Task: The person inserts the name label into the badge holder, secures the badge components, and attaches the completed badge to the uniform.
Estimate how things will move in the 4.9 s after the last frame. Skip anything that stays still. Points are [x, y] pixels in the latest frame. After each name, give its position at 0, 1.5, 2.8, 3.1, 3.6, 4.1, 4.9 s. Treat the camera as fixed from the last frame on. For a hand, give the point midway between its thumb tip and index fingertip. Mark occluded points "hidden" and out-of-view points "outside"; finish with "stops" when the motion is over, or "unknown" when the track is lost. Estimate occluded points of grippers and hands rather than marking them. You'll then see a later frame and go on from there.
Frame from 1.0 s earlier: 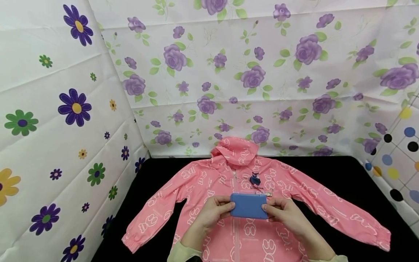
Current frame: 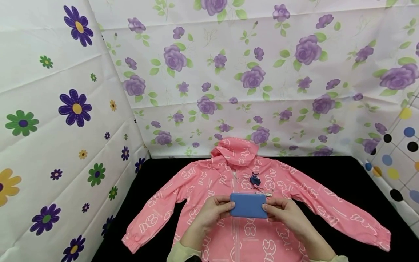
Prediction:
blue badge holder: [248, 205] [251, 211] [250, 217] [251, 217] [249, 216] [245, 213] [241, 209]
left hand: [233, 200] [236, 199] [244, 213] [243, 212] [240, 210] [236, 208] [233, 205]
right hand: [259, 202] [261, 205] [260, 203] [260, 202] [261, 200] [266, 193] [272, 191]

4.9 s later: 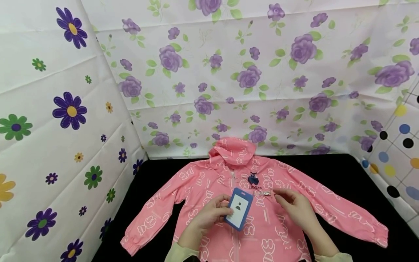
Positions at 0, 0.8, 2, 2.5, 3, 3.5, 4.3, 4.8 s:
right hand: [270, 190] [269, 195] [263, 190] [260, 192] [264, 189] [261, 186] [259, 185] [255, 185]

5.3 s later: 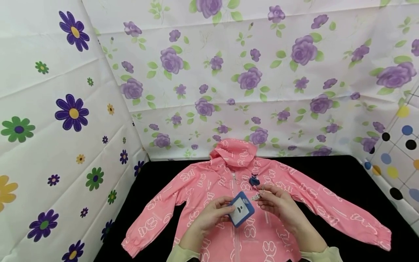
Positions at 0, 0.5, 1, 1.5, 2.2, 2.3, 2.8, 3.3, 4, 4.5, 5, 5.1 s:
blue badge holder: [240, 210] [238, 211] [238, 215] [236, 219] [230, 224] [230, 224] [229, 225] [229, 226] [233, 225] stops
metal badge clip with strap: [257, 197] [253, 201] [250, 206] [248, 207] [247, 207] [247, 207] [246, 208] [246, 209] [246, 209] [245, 206] stops
left hand: [233, 203] [232, 201] [234, 203] [235, 207] [235, 210] [235, 210] [236, 210] [237, 211] [238, 211] [237, 209] stops
right hand: [254, 188] [252, 194] [248, 200] [246, 201] [245, 200] [245, 200] [244, 201] [244, 202] [244, 200] [243, 200] [244, 198] [245, 197]

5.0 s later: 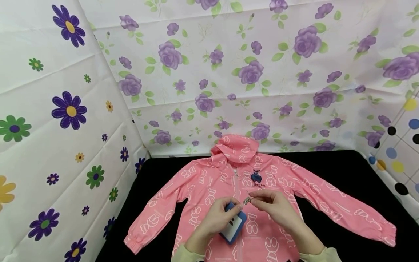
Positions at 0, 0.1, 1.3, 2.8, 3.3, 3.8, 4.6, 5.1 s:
blue badge holder: [232, 224] [234, 222] [243, 226] [247, 227] [248, 233] [248, 235] [253, 233] [255, 231]
metal badge clip with strap: [247, 201] [247, 200] [251, 201] [254, 201] [254, 205] [255, 206] [256, 204] [256, 202]
left hand: [240, 205] [240, 205] [244, 206] [247, 192] stops
right hand: [246, 195] [247, 194] [249, 192] [251, 192] [252, 196] [253, 198] [254, 195] [254, 192]

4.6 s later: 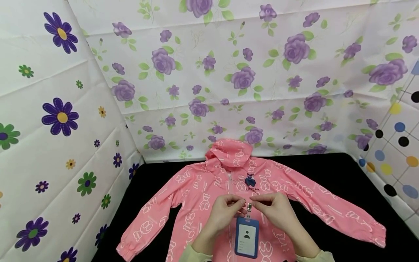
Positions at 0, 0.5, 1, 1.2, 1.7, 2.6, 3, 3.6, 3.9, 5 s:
blue badge holder: [247, 237] [249, 235] [252, 234] [255, 229] [260, 210] [262, 209] stops
metal badge clip with strap: [249, 207] [249, 206] [251, 204] [253, 199] [253, 185] stops
left hand: [242, 199] [242, 197] [242, 196] [243, 192] [238, 179] [242, 177] stops
right hand: [248, 198] [248, 196] [249, 193] [249, 190] [251, 176] [249, 178] stops

